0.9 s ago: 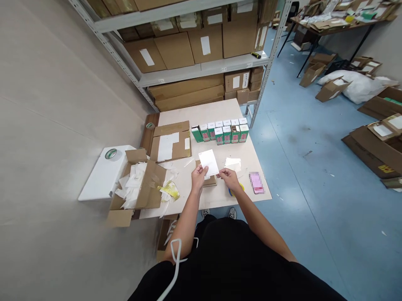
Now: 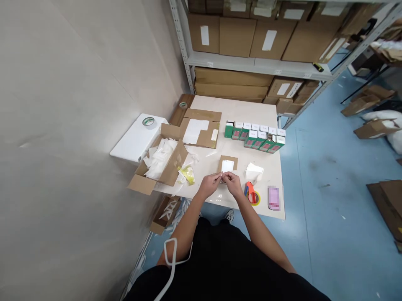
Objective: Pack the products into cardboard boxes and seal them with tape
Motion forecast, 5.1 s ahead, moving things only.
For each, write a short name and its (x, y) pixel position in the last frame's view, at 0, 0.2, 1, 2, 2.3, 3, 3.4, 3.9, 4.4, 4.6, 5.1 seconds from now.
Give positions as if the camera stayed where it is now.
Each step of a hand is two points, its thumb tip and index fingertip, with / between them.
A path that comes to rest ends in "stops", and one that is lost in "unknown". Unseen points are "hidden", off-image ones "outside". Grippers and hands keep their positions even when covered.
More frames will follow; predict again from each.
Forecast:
white shipping label: (222, 175) (212, 173) (171, 174) (166, 178) (165, 179) (167, 178) (168, 178) (166, 177) (147, 183) (134, 191) (70, 243)
left hand: (222, 178)/(225, 174) (211, 176)/(214, 171) (172, 179)/(176, 172) (165, 179)/(169, 177) (165, 179)/(168, 177) (166, 179)/(171, 177) (168, 179)/(171, 178) (166, 179)/(171, 174) (144, 185)/(152, 187) (129, 191)/(139, 191) (61, 253)/(78, 245)
right hand: (222, 175)/(221, 177) (211, 173)/(211, 176) (169, 176)/(173, 177) (166, 178)/(169, 179) (165, 179)/(168, 180) (167, 178)/(170, 179) (169, 179)/(172, 180) (167, 180)/(170, 180) (145, 184)/(154, 178) (133, 191)/(145, 189) (124, 211)/(131, 206)

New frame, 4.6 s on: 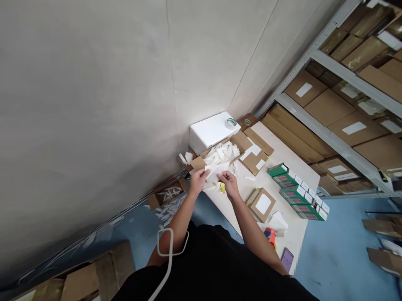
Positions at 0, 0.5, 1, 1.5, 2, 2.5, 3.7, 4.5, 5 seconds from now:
small taped cardboard parcel: (261, 205) (261, 205) (261, 205) (261, 205) (261, 205) (261, 205) (261, 205) (245, 203) (241, 200)
white shipping label: (212, 173) (144, 178) (136, 188) (219, 177) (271, 187) (273, 200) (256, 209) (245, 205) (238, 196)
left hand: (210, 170)/(210, 174) (138, 182)/(144, 183) (135, 190)/(141, 190) (220, 178)/(220, 175) (264, 192)/(260, 191) (270, 202)/(265, 202) (247, 221)/(253, 211) (244, 212)/(247, 203) (240, 206)/(237, 195)
right hand: (218, 174)/(221, 177) (183, 179)/(186, 178) (177, 180)/(177, 177) (227, 172)/(221, 176) (270, 193)/(265, 193) (273, 206)/(274, 207) (258, 218)/(265, 210) (243, 219)/(252, 211) (239, 210)/(243, 203)

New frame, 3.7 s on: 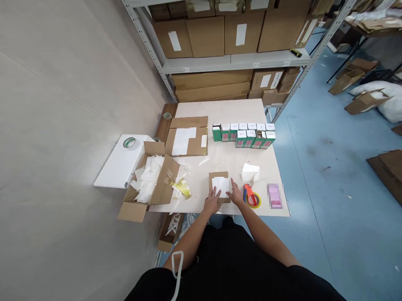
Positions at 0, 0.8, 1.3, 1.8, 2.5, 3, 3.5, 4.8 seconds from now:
small taped cardboard parcel: (219, 186) (206, 194) (199, 196) (200, 199) (176, 219) outside outside hidden
white shipping label: (221, 186) (209, 193) (197, 194) (195, 198) (174, 223) outside outside hidden
left hand: (220, 204)/(221, 190) (211, 201)/(211, 190) (202, 201)/(199, 192) unknown
right hand: (228, 192)/(230, 179) (215, 206)/(219, 192) (205, 204)/(206, 194) (208, 205)/(210, 196) (193, 218)/(189, 202) outside outside outside

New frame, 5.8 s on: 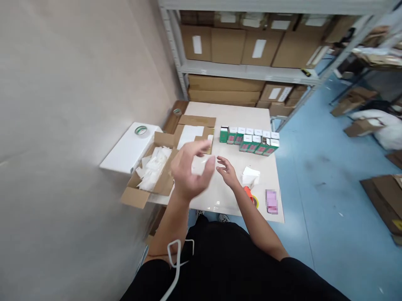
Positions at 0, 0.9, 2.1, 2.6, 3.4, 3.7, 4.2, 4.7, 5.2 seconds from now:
orange and blue tape dispenser: (251, 196) (248, 197) (237, 184) (212, 175) (173, 153) (149, 149) (124, 160) (122, 156) (122, 156)
left hand: (205, 168)/(198, 151) (212, 175)/(211, 167) (234, 175)/(232, 175) (205, 160)/(208, 163) (145, 165)/(109, 158) (91, 165)/(71, 156) (59, 189)/(50, 182) (103, 162)/(102, 155) (186, 151)/(189, 145)
right hand: (217, 168)/(218, 158) (243, 201)/(246, 196) (235, 192)/(234, 182) (210, 184)/(211, 175) (168, 162)/(173, 156) (147, 157)/(151, 152) (121, 165)/(124, 162) (137, 158)/(136, 150) (209, 160)/(211, 154)

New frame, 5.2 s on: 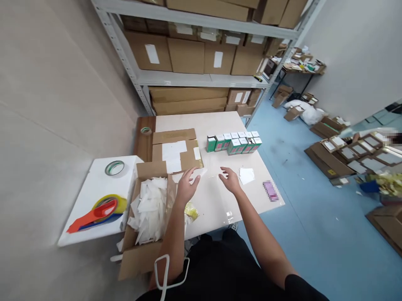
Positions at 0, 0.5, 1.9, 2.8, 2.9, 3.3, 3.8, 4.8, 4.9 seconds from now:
green and white product box: (234, 147) (234, 147) (234, 157) (220, 188) (220, 188) (221, 188) (223, 190) stops
left hand: (198, 176)/(197, 167) (229, 165)/(228, 160) (235, 166)/(233, 156) (217, 197)/(216, 187) (215, 193)/(215, 183) (219, 197)/(217, 184) (220, 198)/(221, 184) (216, 185)/(209, 182) (217, 186)/(214, 185)
right hand: (220, 175)/(219, 168) (239, 159)/(238, 153) (239, 162)/(235, 157) (228, 194)/(223, 186) (229, 194)/(224, 187) (226, 193)/(223, 184) (229, 194)/(227, 185) (227, 200)/(224, 188) (226, 199)/(223, 188)

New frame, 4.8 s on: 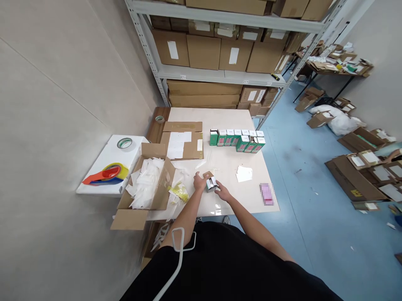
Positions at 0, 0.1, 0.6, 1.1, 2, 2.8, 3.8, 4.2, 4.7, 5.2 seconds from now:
pale blue bottle: hidden hidden (209, 182) (212, 183) (213, 173) (225, 159) (220, 160) (221, 159) (220, 157) (217, 163)
left hand: (207, 175)/(202, 172) (208, 176)/(206, 175) (205, 180)/(207, 176) (215, 191)/(211, 179) (214, 190)/(209, 178) (223, 161)/(210, 138) (226, 155)/(202, 129) (225, 154)/(203, 131) (223, 152)/(201, 132) (222, 158)/(211, 146)
right hand: (215, 191)/(215, 180) (214, 190)/(214, 180) (213, 183)/(214, 183) (220, 182)/(220, 179) (213, 170)/(216, 163) (225, 148)/(232, 129) (218, 176)/(231, 146) (217, 173)/(229, 147) (216, 174)/(229, 146) (212, 175)/(223, 154)

